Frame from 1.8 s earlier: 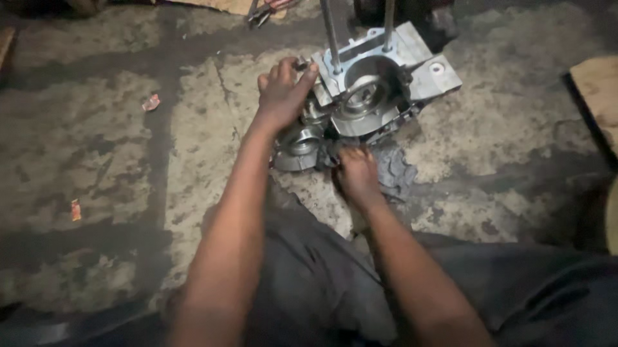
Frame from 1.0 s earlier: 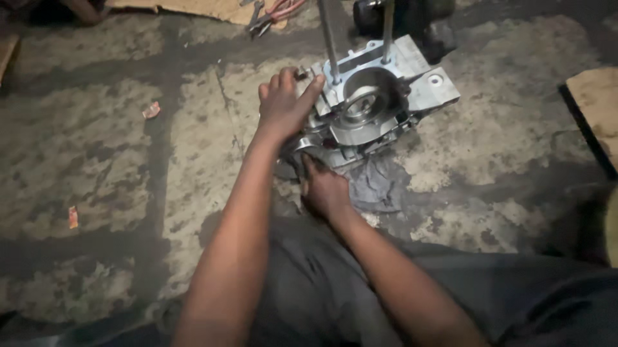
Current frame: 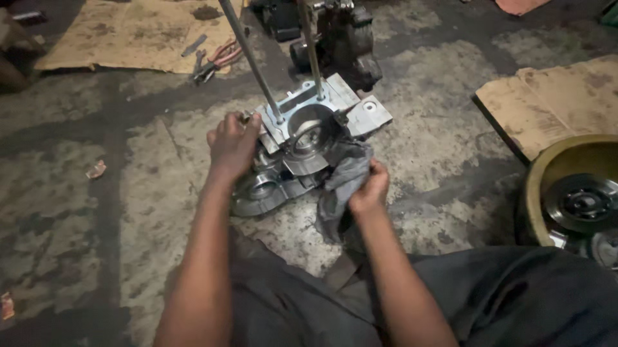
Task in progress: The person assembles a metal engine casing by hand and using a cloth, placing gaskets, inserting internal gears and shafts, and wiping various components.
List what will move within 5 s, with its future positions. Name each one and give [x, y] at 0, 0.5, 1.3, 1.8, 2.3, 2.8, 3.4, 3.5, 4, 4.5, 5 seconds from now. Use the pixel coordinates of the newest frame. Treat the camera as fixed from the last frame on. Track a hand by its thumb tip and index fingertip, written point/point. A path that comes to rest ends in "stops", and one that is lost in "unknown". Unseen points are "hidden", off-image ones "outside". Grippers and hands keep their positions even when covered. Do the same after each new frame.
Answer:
silver engine casing with two long studs: [303, 149] [300, 145] [302, 144] [294, 147] [299, 138] [306, 136] [316, 136] [309, 139] [325, 137] [311, 126] [307, 131]
grey cloth rag: [342, 185] [390, 134] [369, 152] [344, 168] [346, 142] [348, 119] [307, 102] [311, 108] [317, 96] [416, 141] [382, 163]
left hand: [256, 121]/[243, 118] [260, 121]/[239, 116] [265, 122]/[241, 114] [268, 123]/[238, 117] [272, 120]/[250, 103] [304, 137]/[266, 116] [314, 140]/[299, 132] [278, 110]/[260, 99] [287, 99]/[259, 90] [286, 93]/[252, 98] [289, 105]/[253, 112]
right hand: [370, 160]/[358, 152] [405, 114]/[424, 104] [384, 128]/[390, 126] [357, 101]/[357, 99] [320, 91]/[331, 87] [319, 61]/[317, 63] [295, 107]/[280, 101] [295, 108]/[280, 104] [302, 91]/[302, 86] [381, 130]/[383, 91] [378, 130]/[362, 98]

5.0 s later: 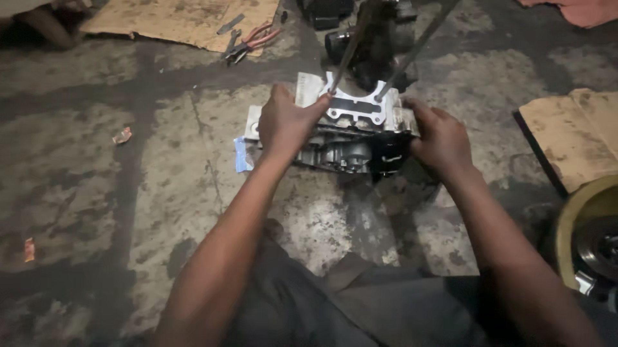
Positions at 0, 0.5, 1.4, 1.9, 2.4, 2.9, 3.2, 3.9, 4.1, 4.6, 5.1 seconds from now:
grey cloth rag: [417, 175] [425, 173] [385, 200] [392, 210] [397, 209] [370, 220] [368, 215] [371, 190] [372, 175] [374, 181] [376, 147]
left hand: [329, 99]/[291, 101] [306, 97]/[284, 92] [271, 80]/[259, 86] [381, 202]/[377, 179] [383, 197]/[393, 184] [380, 173]/[392, 172] [371, 165]/[380, 165] [296, 82]/[295, 72] [364, 148]/[362, 129] [350, 130]/[340, 134] [337, 122]/[325, 90]
right hand: [419, 139]/[408, 102] [432, 145]/[441, 140] [412, 153]/[399, 160] [421, 179]/[422, 169] [425, 182]/[432, 174] [394, 198]/[391, 170] [393, 200]/[395, 189] [401, 138]/[385, 136] [380, 142]/[367, 148] [401, 125]/[395, 115] [339, 90]/[346, 72]

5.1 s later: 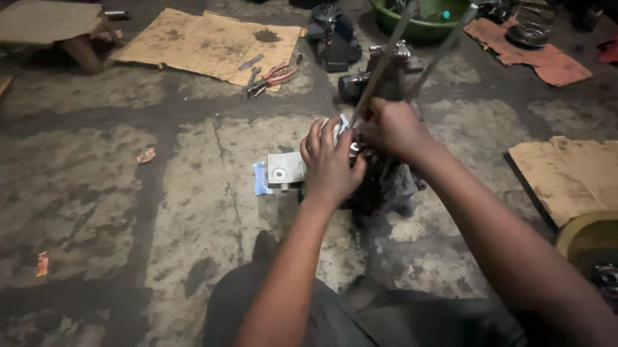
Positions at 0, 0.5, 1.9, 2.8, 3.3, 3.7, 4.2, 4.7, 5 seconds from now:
silver engine casing with two long studs: [359, 164] [359, 164] [356, 163] [361, 166] [366, 168] [362, 169] [359, 168] [362, 167] [373, 165]
grey cloth rag: [391, 181] [378, 180] [391, 174] [393, 148] [386, 164] [381, 165] [380, 168] [381, 170] [389, 176]
left hand: [360, 158]/[350, 131] [359, 156]/[350, 132] [352, 152]/[356, 135] [370, 154]/[357, 140] [373, 161]/[358, 149] [379, 164]/[350, 147] [372, 171]/[344, 142] [369, 172]/[351, 147] [386, 177]/[365, 147]
right hand: [360, 131]/[366, 117] [367, 140]/[363, 129] [381, 143]/[379, 121] [391, 180]/[407, 169] [368, 179]/[359, 169] [360, 180]/[351, 174] [355, 186]/[346, 183] [354, 189]/[347, 184] [350, 187]/[343, 185]

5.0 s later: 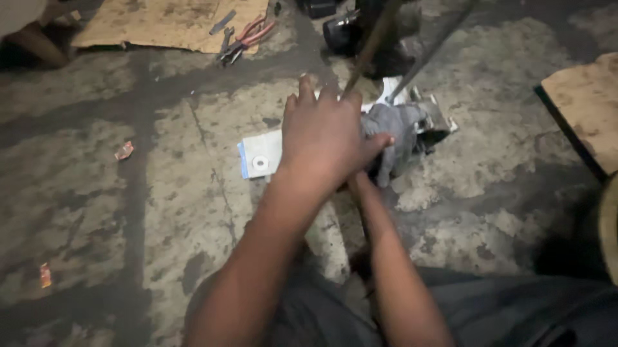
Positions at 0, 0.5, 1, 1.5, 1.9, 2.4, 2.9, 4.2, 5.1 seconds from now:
silver engine casing with two long studs: [362, 133] [353, 131] [353, 145] [344, 142] [332, 150] [341, 154] [353, 145] [353, 155] [343, 148]
grey cloth rag: [392, 133] [378, 130] [379, 162] [375, 162] [387, 167] [397, 162] [402, 147] [435, 161] [377, 162]
left hand: [381, 146]/[352, 108] [364, 101]/[347, 88] [380, 134]/[389, 88] [375, 110]/[353, 38] [381, 120]/[351, 41] [377, 134]/[371, 83] [377, 174]/[369, 91] [378, 122]/[361, 101] [337, 110]/[317, 44]
right hand: [348, 152]/[341, 150] [346, 166]/[348, 167] [353, 207]/[368, 195] [400, 264]/[411, 247] [501, 279]/[493, 264] [537, 260]/[535, 251] [517, 241]/[511, 225] [594, 225]/[576, 221] [448, 269]/[448, 283]

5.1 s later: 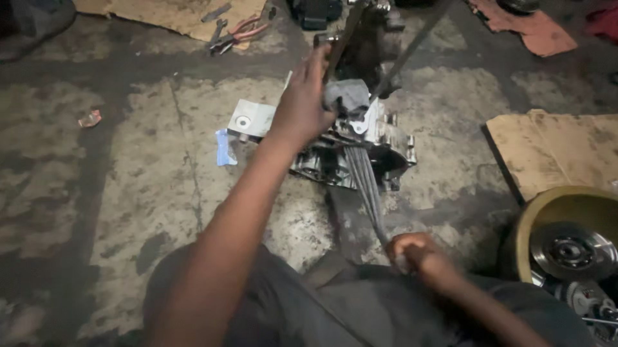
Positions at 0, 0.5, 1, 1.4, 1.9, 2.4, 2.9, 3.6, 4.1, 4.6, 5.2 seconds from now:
silver engine casing with two long studs: [333, 140] [334, 140] [336, 144] [333, 142] [340, 146] [340, 129] [341, 140] [348, 139] [348, 139] [350, 132] [346, 131]
grey cloth rag: [357, 159] [342, 164] [338, 182] [365, 190] [422, 219] [461, 304] [431, 309] [434, 203] [444, 179] [350, 175] [334, 171]
left hand: [333, 108]/[327, 51] [360, 105]/[330, 67] [367, 92]/[334, 74] [347, 73]/[341, 65] [350, 73]/[341, 79] [339, 66]/[323, 74] [344, 85]/[329, 87] [466, 183]/[450, 172] [334, 90]/[305, 64] [334, 86]/[319, 83] [330, 78]/[323, 81]
right hand: [403, 252]/[402, 265] [332, 212]/[329, 220] [334, 268]/[343, 268] [413, 243]/[416, 243] [445, 290]/[446, 270] [440, 322]/[452, 286] [461, 318]/[458, 288] [506, 131]/[482, 151] [477, 147]/[468, 141] [310, 174]/[319, 162] [353, 160]/[354, 172]

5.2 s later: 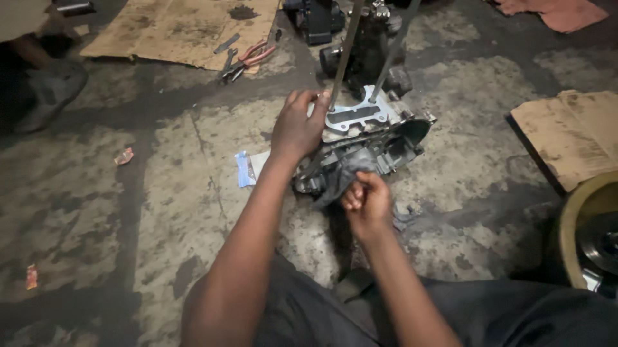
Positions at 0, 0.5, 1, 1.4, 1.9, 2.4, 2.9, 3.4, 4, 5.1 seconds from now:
grey cloth rag: [344, 183] [354, 180] [357, 177] [362, 200] [354, 183] [358, 189] [362, 183] [350, 199] [352, 203] [340, 194]
left hand: [326, 94]/[322, 96] [333, 99]/[316, 100] [333, 99]/[316, 98] [333, 102]/[317, 103] [335, 104]/[316, 106] [337, 104]/[319, 106] [333, 103]/[318, 102] [336, 100]/[319, 100] [345, 107]/[317, 99] [335, 100]/[317, 104]
right hand: [361, 170]/[364, 182] [352, 175]/[359, 167] [337, 181]/[344, 174] [327, 191]/[334, 183] [353, 168]/[350, 170] [367, 167]/[364, 157] [387, 168]/[384, 151] [374, 170]/[379, 144] [379, 176]/[379, 144] [355, 162]/[358, 134]

